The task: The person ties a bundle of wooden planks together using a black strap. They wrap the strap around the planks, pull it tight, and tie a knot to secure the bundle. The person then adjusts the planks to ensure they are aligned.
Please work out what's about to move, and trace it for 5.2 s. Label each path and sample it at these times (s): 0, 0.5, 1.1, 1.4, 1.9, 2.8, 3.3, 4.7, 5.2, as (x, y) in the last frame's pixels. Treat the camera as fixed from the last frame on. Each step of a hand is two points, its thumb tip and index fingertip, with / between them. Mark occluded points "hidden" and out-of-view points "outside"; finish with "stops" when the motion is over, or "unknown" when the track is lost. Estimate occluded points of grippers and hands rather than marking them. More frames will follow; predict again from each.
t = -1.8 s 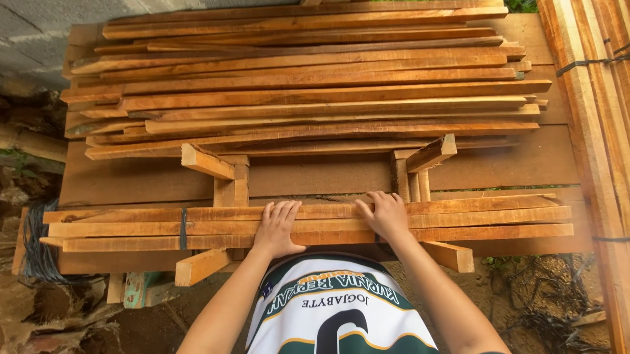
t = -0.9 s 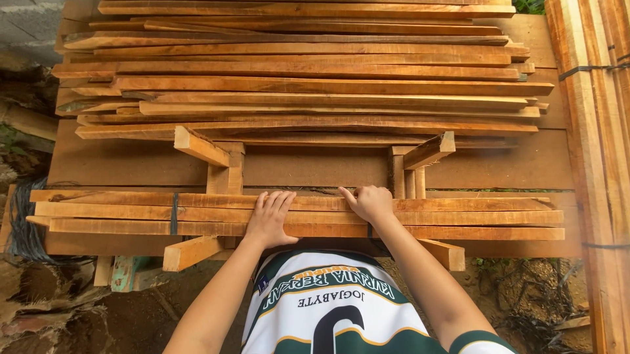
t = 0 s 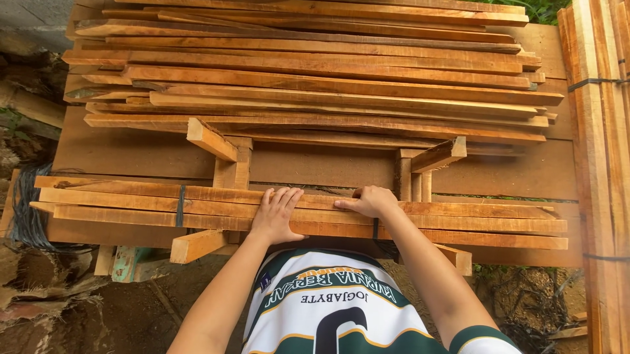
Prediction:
left hand: (300, 238)/(301, 191) (300, 237)/(301, 190) (278, 225)/(276, 237) (282, 212)/(279, 217) (282, 215)/(276, 218) (279, 209)/(274, 217) (279, 207)/(277, 217) (278, 226)/(282, 198) (288, 230)/(281, 199)
right hand: (336, 205)/(354, 204) (337, 205)/(356, 200) (320, 204)/(339, 202) (318, 215)/(335, 200) (317, 212)/(335, 202) (315, 208)/(331, 203) (316, 206)/(332, 200) (333, 232)/(338, 200) (338, 218)/(342, 206)

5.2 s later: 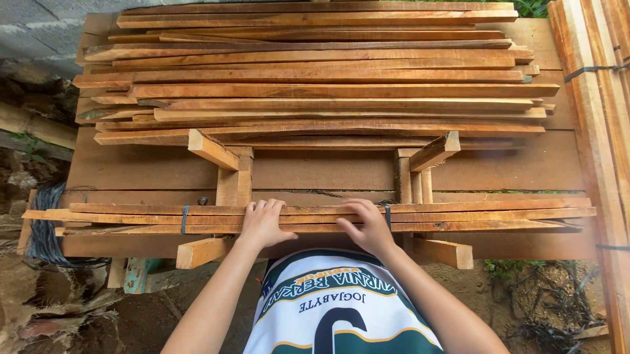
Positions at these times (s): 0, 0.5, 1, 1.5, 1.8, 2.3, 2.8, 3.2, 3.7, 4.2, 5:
strapped bundle of wooden planks: (309, 218) (311, 219) (310, 224) (315, 222) (313, 221) (307, 223) (302, 228) (303, 229) (306, 227) (309, 226) (305, 191)
left hand: (291, 236)/(283, 206) (372, 248)/(375, 202) (365, 242)/(369, 214) (410, 209)/(390, 218) (398, 228)/(384, 210) (313, 236)/(317, 248) (250, 208)/(268, 219) (270, 214)/(271, 229) (272, 225)/(274, 234) (275, 230)/(284, 225) (272, 196)/(282, 201)
right hand: (338, 222)/(342, 210) (412, 213)/(396, 228) (414, 208)/(394, 219) (412, 207)/(403, 226) (427, 199)/(400, 224) (336, 217)/(338, 209) (275, 228)/(291, 222) (278, 216)/(290, 217) (318, 211)/(339, 216) (322, 206)/(335, 206) (318, 188)/(332, 174)

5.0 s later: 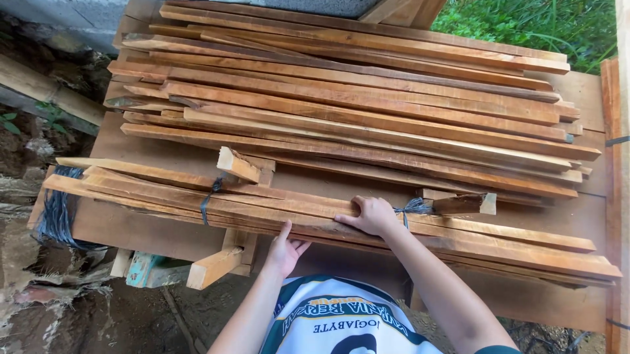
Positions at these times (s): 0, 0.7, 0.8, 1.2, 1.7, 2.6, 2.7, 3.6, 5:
strapped bundle of wooden planks: (323, 218) (323, 226) (324, 226) (325, 229) (324, 231) (325, 235) (325, 237) (306, 226) (307, 228)
left hand: (290, 219)/(296, 222) (298, 217)/(302, 237) (314, 231)/(324, 249) (388, 230)/(379, 208) (379, 267)/(376, 222) (296, 254)/(283, 255) (301, 247)/(284, 254) (260, 232)/(251, 232) (255, 224)/(265, 240)
right hand: (337, 219)/(353, 205) (339, 221)/(345, 211) (352, 217)/(353, 214) (391, 258)/(384, 267) (438, 238)/(402, 253) (327, 230)/(337, 219) (327, 226)/(337, 220) (260, 219)/(276, 206) (290, 236)/(299, 206)

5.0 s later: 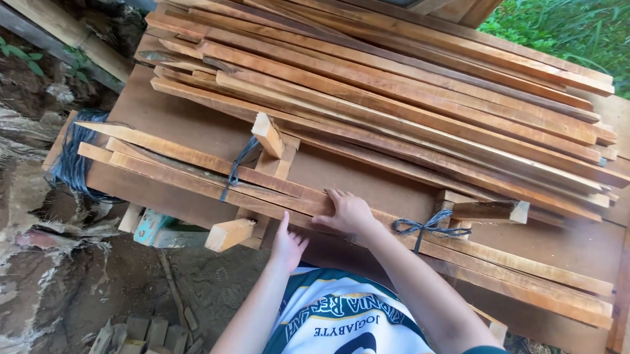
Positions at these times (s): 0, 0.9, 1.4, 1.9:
strapped bundle of wooden planks: (335, 215) (343, 216) (344, 220) (349, 222)
left hand: (287, 203)/(290, 221) (304, 199)/(300, 214) (302, 206)/(308, 215) (302, 210)/(310, 215)
right hand: (317, 221)/(328, 192) (369, 194)/(380, 197) (391, 204)/(397, 220) (382, 205)/(395, 222)

